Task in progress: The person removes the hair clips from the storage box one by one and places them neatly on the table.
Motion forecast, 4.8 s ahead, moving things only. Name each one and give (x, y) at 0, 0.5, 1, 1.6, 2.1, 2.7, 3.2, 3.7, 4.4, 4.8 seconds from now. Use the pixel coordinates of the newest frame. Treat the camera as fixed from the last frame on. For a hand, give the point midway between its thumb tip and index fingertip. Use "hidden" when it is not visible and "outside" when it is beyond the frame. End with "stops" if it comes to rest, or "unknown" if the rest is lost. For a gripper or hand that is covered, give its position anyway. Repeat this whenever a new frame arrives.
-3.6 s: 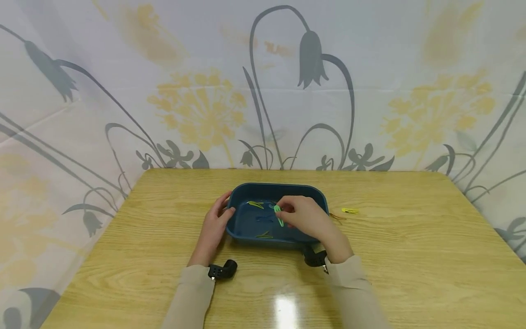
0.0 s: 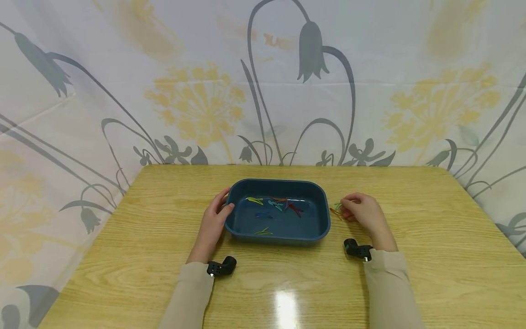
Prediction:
right hand: (344, 200) (345, 202) (346, 203) (345, 201) (340, 193) (331, 185) (305, 194) (284, 206) (269, 222) (265, 227)

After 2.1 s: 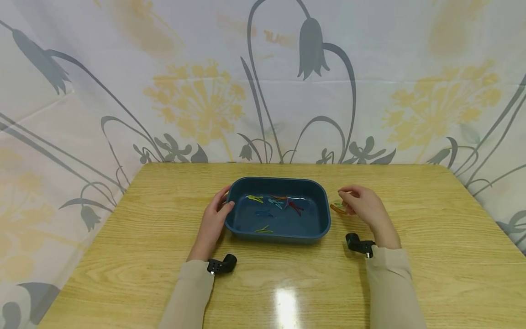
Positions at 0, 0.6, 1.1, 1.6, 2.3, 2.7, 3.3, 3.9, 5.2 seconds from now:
right hand: (340, 191) (331, 183) (305, 192) (284, 204) (269, 220) (265, 225) (266, 230) (267, 233) (270, 227)

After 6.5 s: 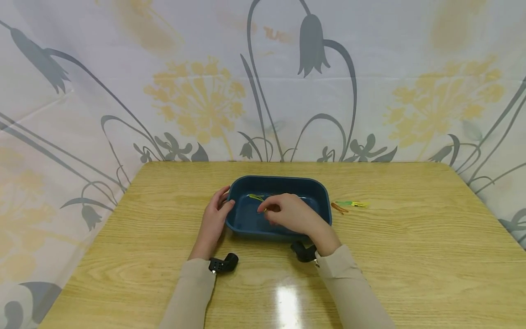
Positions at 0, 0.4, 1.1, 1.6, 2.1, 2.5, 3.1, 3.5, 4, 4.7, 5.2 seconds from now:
yellow hair clip: (265, 210) (262, 201) (277, 198) (292, 191) (313, 181) (325, 182) (337, 188) (341, 194) (342, 199) stops
right hand: (265, 212) (264, 207) (280, 197) (294, 189) (314, 182) (326, 180) (339, 184) (345, 188) (347, 195) stops

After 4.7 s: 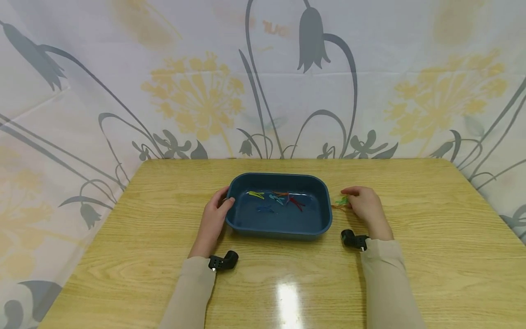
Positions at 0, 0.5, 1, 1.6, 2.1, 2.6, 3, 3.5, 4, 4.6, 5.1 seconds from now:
right hand: (347, 193) (349, 191) (348, 192) (349, 189) (348, 185) (338, 175) (333, 174) (323, 175) (311, 179) (301, 185) (293, 193)

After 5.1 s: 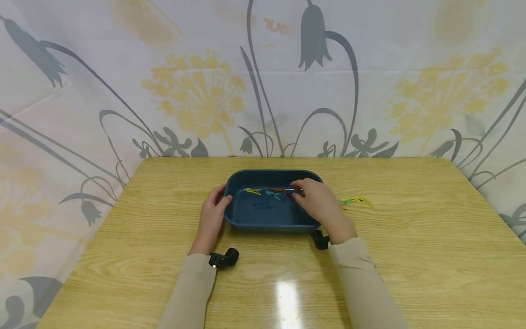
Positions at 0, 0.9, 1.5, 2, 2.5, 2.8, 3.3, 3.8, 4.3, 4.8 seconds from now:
red hair clip: (291, 196) (290, 200) (291, 204) (290, 203) (288, 197) (290, 194) (303, 191) (316, 182) (326, 181) (337, 185)
right hand: (293, 191) (292, 204) (294, 209) (291, 208) (290, 201) (291, 199) (300, 186) (313, 176) (324, 174) (335, 177)

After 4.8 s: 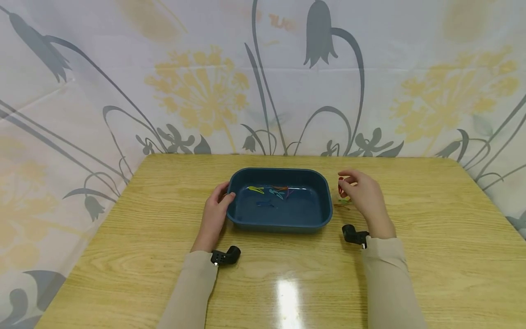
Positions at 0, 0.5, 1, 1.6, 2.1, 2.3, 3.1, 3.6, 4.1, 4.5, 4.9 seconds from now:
red hair clip: (341, 185) (352, 182) (349, 185) (351, 187) (355, 187) (358, 186) (361, 183) (355, 181) (356, 185) (355, 191) (354, 192)
right hand: (339, 176) (352, 172) (349, 175) (353, 180) (355, 180) (356, 179) (360, 177) (356, 180) (356, 183) (354, 189) (354, 190)

